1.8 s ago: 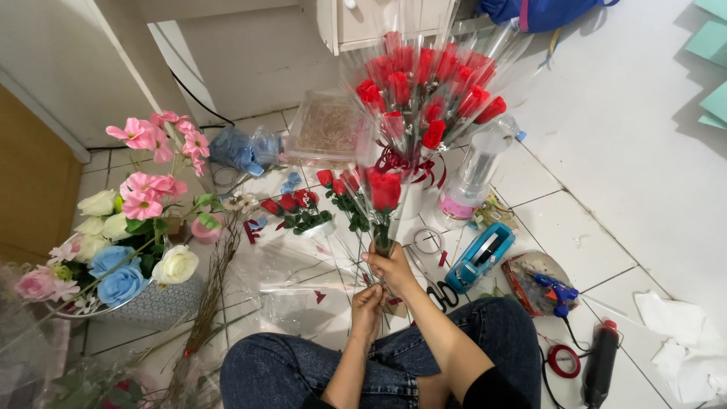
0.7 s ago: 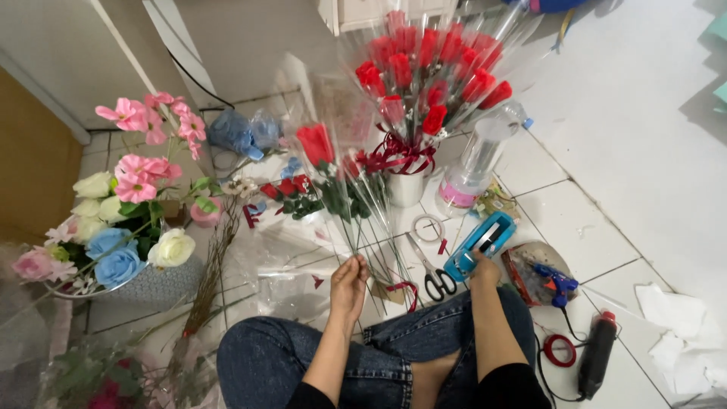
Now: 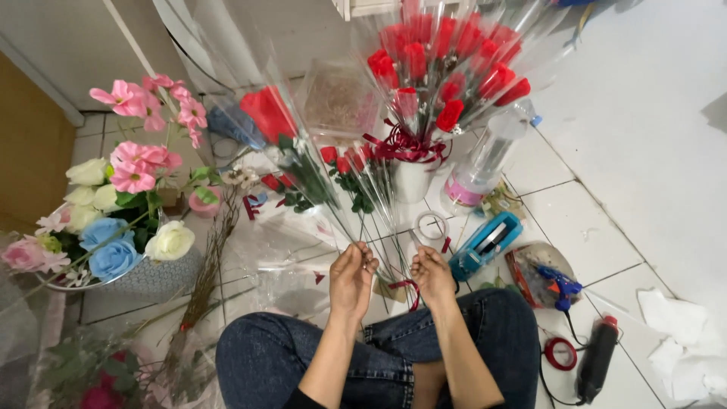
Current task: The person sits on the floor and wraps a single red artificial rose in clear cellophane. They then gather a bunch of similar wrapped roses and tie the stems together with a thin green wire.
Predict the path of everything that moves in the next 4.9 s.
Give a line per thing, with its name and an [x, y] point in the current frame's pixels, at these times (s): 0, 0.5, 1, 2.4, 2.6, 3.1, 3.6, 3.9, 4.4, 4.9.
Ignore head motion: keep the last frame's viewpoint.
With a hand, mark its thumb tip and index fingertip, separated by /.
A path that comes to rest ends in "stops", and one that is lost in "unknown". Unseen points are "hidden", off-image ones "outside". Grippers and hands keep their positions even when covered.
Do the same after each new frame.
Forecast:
red artificial rose in clear cellophane: [296, 159] [313, 169] [326, 168] [299, 156] [290, 159] [289, 161] [304, 149] [308, 149] [342, 134] [390, 144]
left hand: [357, 247]/[363, 242] [373, 257]/[376, 253] [381, 262]/[381, 256] [381, 265]/[382, 257] [380, 266]/[382, 259] [383, 266]/[381, 259] [392, 270]/[395, 264] [393, 269]/[387, 256] [397, 263]/[392, 245] [392, 256]/[393, 254]
right hand: [419, 256]/[419, 244] [385, 261]/[388, 261] [383, 262]/[390, 264] [390, 274]/[386, 261] [390, 274]/[384, 262] [389, 272]/[385, 260] [396, 279]/[392, 265] [399, 279]/[394, 265] [402, 275]/[398, 263] [383, 237]/[389, 216]

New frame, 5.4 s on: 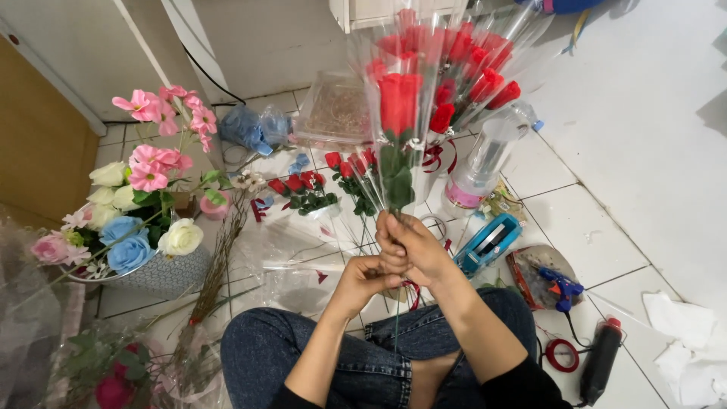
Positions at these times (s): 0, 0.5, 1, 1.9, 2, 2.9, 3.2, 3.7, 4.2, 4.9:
red artificial rose in clear cellophane: [395, 153] [380, 162] [388, 161] [379, 162] [379, 162] [380, 160] [371, 159] [374, 160] stops
left hand: [410, 281]/[405, 276] [405, 280]/[406, 272] [414, 285]/[409, 280] [401, 291]/[403, 285] [401, 290]/[403, 285] [397, 278]/[393, 274] [395, 285]/[389, 286] [393, 281]/[393, 277] [399, 277]/[395, 271] [398, 280]/[392, 277]
right hand: [388, 213]/[382, 234] [379, 220]/[375, 232] [375, 226]/[380, 230] [379, 229]/[374, 230] [377, 228]/[370, 227] [366, 226]/[366, 228] [365, 228]/[359, 228] [364, 223]/[360, 216] [364, 221]/[361, 212] [362, 228]/[363, 209]

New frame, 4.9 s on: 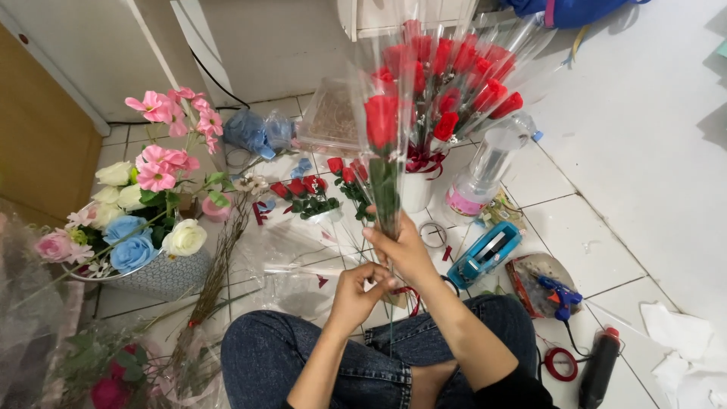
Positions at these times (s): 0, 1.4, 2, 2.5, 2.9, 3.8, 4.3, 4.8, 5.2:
red artificial rose in clear cellophane: [384, 168] [377, 172] [384, 172] [395, 170] [402, 173] [386, 212] [376, 214] [339, 203] [340, 183]
left hand: [401, 284]/[394, 281] [409, 291]/[402, 289] [404, 294]/[406, 292] [402, 280]/[398, 278] [384, 267]/[386, 264] [380, 282]/[381, 279] [376, 287]/[378, 284] [359, 281]/[361, 279] [366, 276]/[364, 268]
right hand: [367, 232]/[368, 214] [371, 223]/[371, 223] [380, 231]/[367, 216] [377, 224]/[374, 210] [376, 220]/[382, 196] [391, 236]/[371, 229] [435, 218]/[419, 205] [475, 258]/[480, 267] [473, 271]/[472, 274]

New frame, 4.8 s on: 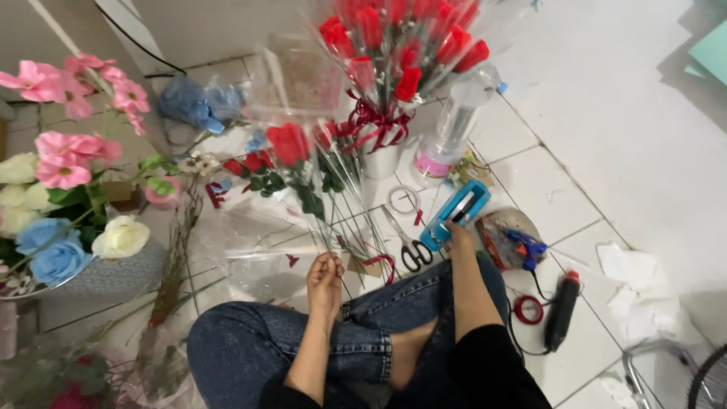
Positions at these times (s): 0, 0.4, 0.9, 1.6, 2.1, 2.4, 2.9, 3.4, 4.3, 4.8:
red artificial rose in clear cellophane: [301, 178] [299, 156] [316, 148] [308, 150] [280, 163] [278, 153] [284, 150] [301, 144] [356, 147] [347, 154]
left hand: [331, 258]/[333, 255] [337, 253]/[335, 244] [345, 252]/[339, 235] [351, 258]/[346, 241] [349, 253]/[338, 237] [320, 252]/[322, 230] [354, 257]/[353, 256] [359, 255]/[363, 259] [364, 270]/[360, 274] [359, 267]/[358, 268]
right hand: [447, 221]/[452, 228] [445, 234]/[444, 236] [392, 247]/[388, 243] [351, 249]/[353, 234] [353, 262]/[349, 265] [354, 265]/[353, 271] [361, 270]/[359, 278] [366, 271]/[363, 273] [355, 241]/[364, 246] [354, 239]/[363, 242]

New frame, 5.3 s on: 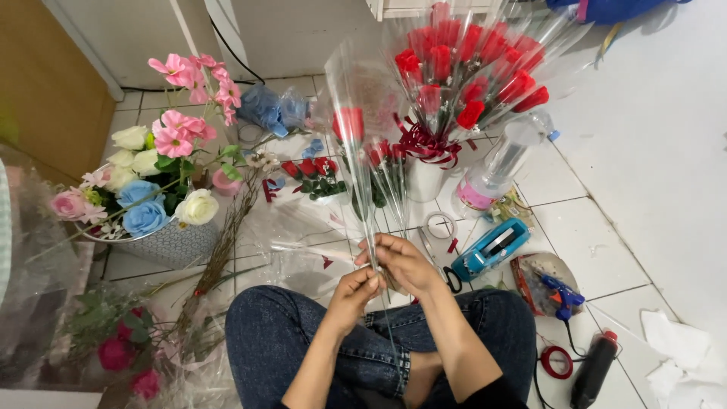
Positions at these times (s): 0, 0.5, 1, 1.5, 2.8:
red artificial rose in clear cellophane: [357, 168] [377, 164] [370, 173] [358, 170] [342, 161]
left hand: [380, 276]/[384, 287] [379, 278]/[377, 284] [375, 283]/[375, 287] [375, 272]/[383, 281] [376, 257]/[389, 262]
right hand: [374, 250]/[359, 246] [370, 238]/[365, 237] [374, 236]/[365, 235] [368, 252]/[357, 248] [377, 278]/[383, 289]

